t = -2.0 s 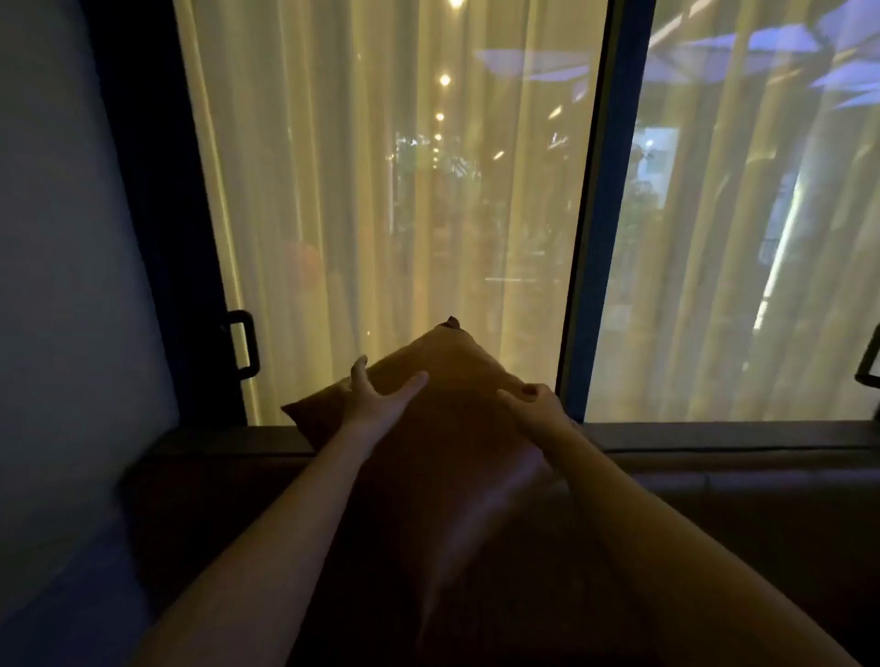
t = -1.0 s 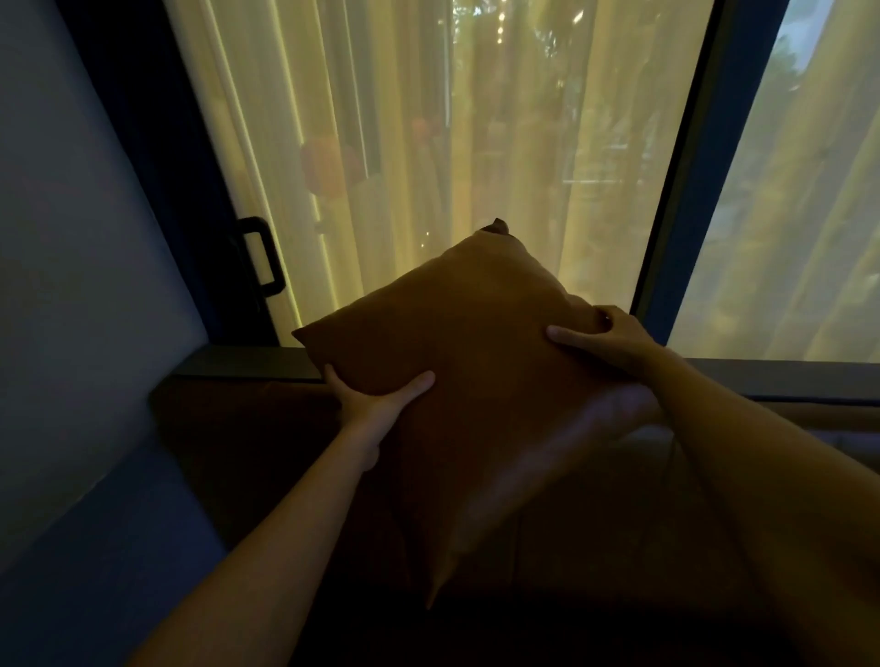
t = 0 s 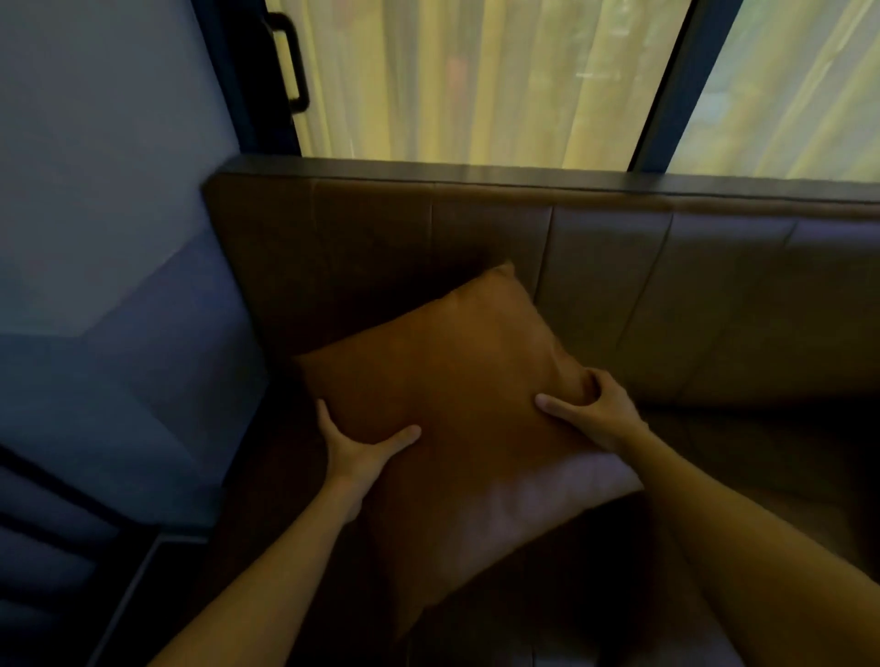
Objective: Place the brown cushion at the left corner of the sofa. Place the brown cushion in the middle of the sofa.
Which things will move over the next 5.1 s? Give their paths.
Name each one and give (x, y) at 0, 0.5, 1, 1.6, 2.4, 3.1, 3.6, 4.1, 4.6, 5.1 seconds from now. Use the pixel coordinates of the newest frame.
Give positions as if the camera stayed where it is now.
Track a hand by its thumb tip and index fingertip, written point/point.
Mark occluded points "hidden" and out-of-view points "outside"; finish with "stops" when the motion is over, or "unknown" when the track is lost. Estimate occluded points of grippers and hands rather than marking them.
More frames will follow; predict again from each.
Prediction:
tan brown leather cushion: (461, 433) (464, 498) (467, 495) (441, 475) (441, 475) (441, 475) (441, 475) hidden hidden hidden
dark brown leather cushion: (791, 509) (791, 509) (791, 509) (791, 509) (792, 582) (711, 492) (717, 501) (665, 462) stops
left hand: (420, 428)/(324, 397) (431, 495)/(356, 473) (452, 481)/(385, 452) (673, 502)/(610, 482) (718, 544)/(629, 510) (682, 452)/(614, 436) (723, 435)/(657, 396) outside outside outside
right hand: (535, 394)/(578, 371) (507, 461)/(541, 440) (523, 457)/(549, 437) (738, 498)/(755, 486) (824, 572)/(854, 561) (770, 475)/(805, 467) (805, 458)/(829, 457) outside outside outside

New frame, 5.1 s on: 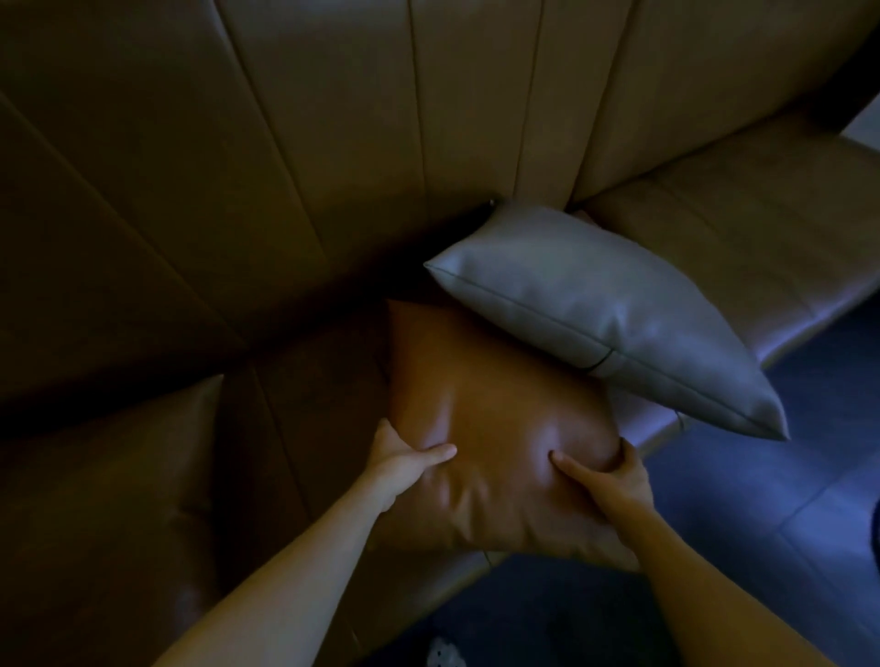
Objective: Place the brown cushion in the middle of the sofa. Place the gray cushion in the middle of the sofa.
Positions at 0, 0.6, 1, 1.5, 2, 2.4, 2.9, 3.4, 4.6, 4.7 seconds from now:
tan brown leather cushion: (498, 433) (359, 428) (342, 428) (349, 394) stops
gray leather cushion: (605, 314) (605, 314) (605, 314) (605, 314) (605, 314) (576, 317) (618, 283) (596, 298) (613, 304) (607, 302)
left hand: (455, 447)/(391, 418) (301, 440)/(270, 406) (282, 440)/(232, 406) (356, 344)/(321, 312) (527, 291)/(461, 266) (529, 297)/(453, 278) (564, 276)/(491, 235) (543, 282)/(488, 243) (563, 289)/(481, 335) (576, 279)/(494, 332)
right hand: (548, 453)/(608, 435) (388, 443)/(473, 423) (371, 453)/(452, 426) (446, 339)/(497, 330) (624, 325)/(666, 331) (632, 336)/(678, 344) (679, 318)/(721, 319) (642, 336)/(699, 340) (628, 223)/(628, 218) (625, 228)/(626, 221)

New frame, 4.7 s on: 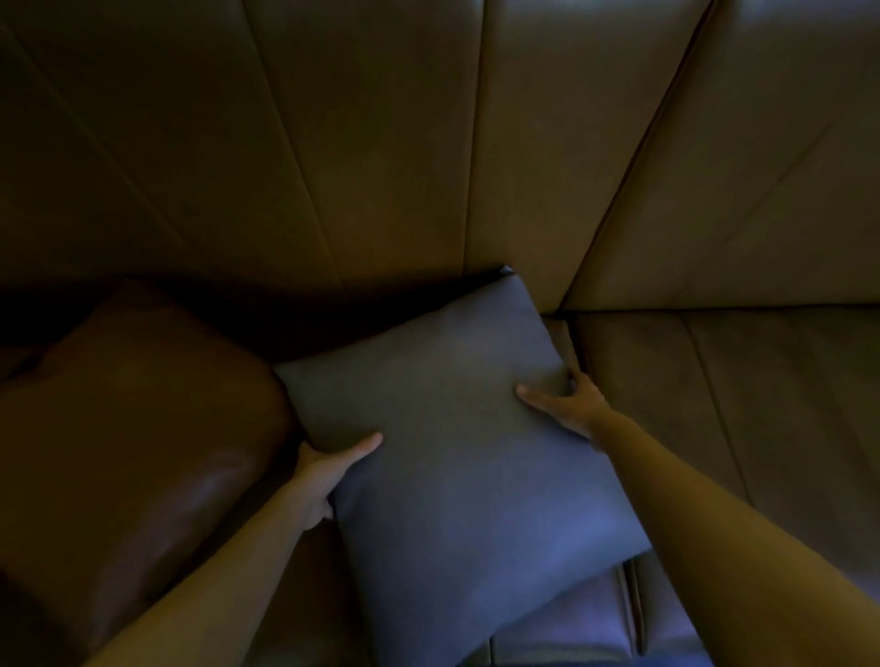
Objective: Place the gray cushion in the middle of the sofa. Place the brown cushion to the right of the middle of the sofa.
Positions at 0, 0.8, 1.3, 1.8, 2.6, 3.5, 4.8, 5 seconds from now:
tan brown leather cushion: (131, 447) (131, 447) (131, 447) (131, 447) (131, 447) (135, 445) (176, 296) (169, 293)
gray leather cushion: (465, 465) (449, 289) (455, 286) (479, 283) (509, 285) stops
left hand: (391, 433)/(323, 430) (366, 293)/(295, 236) (363, 291)/(300, 234) (380, 283)/(317, 235) (144, 308)/(140, 306) (48, 389)/(33, 367) (42, 285)/outside outside
right hand: (516, 391)/(559, 372) (556, 248)/(602, 257) (571, 232)/(606, 244) (587, 238)/(627, 252) (300, 331)/(303, 354) (148, 427)/(270, 438) (196, 262)/(295, 242) (198, 264)/(256, 264)

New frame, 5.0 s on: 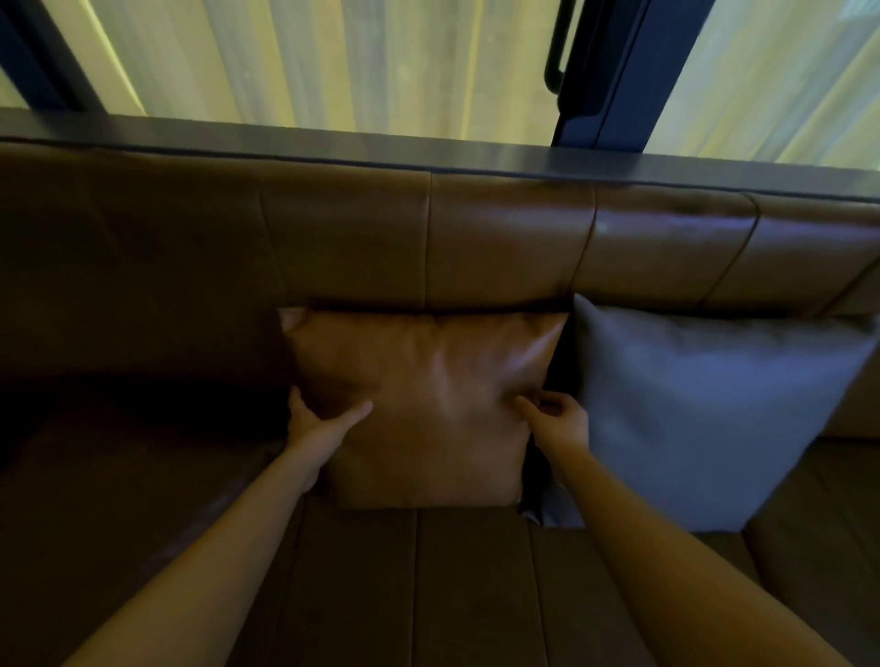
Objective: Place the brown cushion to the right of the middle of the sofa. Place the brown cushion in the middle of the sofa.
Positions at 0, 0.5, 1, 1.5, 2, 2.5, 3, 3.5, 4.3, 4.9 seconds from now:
dark brown leather cushion: (110, 516) (110, 516) (110, 516) (106, 544) (128, 481) (166, 406) (178, 405) (188, 408) stops
tan brown leather cushion: (424, 406) (448, 405) stops
left hand: (368, 396)/(298, 386) (158, 439)/(163, 442) (5, 499)/outside (29, 490)/(8, 465) (8, 450)/outside (58, 388)/(8, 363) (60, 384)/(9, 369) outside outside outside
right hand: (515, 398)/(537, 396) (272, 442)/(283, 452) (145, 517)/(211, 509) (167, 486)/(245, 496) (158, 447)/(260, 438) (213, 391)/(273, 379) (222, 393)/(276, 387) (77, 380)/(103, 381) outside outside

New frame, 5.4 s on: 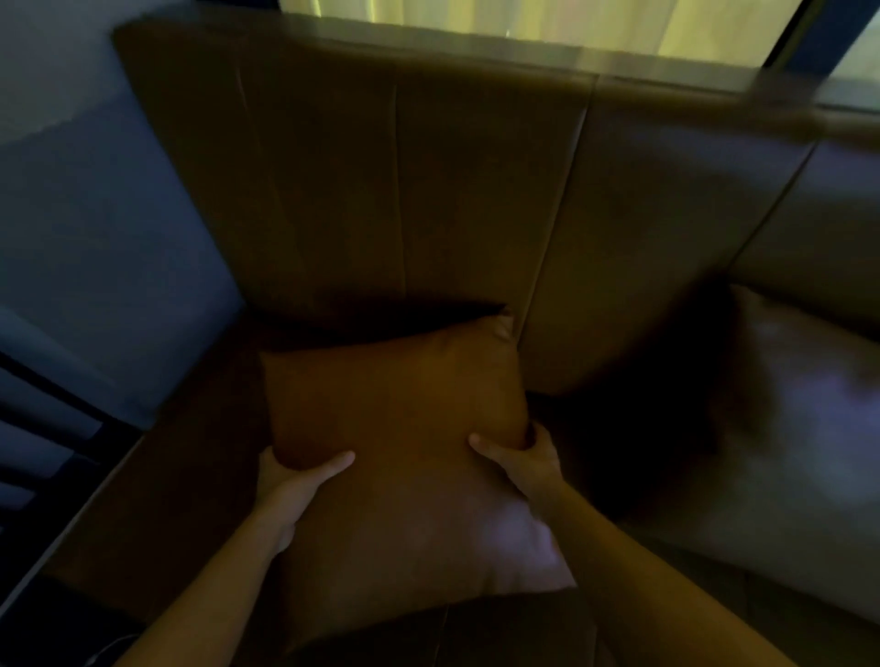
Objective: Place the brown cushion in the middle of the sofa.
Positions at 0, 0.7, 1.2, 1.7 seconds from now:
tan brown leather cushion: (410, 474) (516, 368) (503, 378) (515, 374)
left hand: (362, 452)/(296, 428) (471, 374)/(403, 312) (464, 380)/(402, 321) (479, 333)/(414, 296)
right hand: (466, 432)/(524, 414) (585, 415)/(658, 394) (585, 417)/(646, 398) (599, 388)/(634, 392)

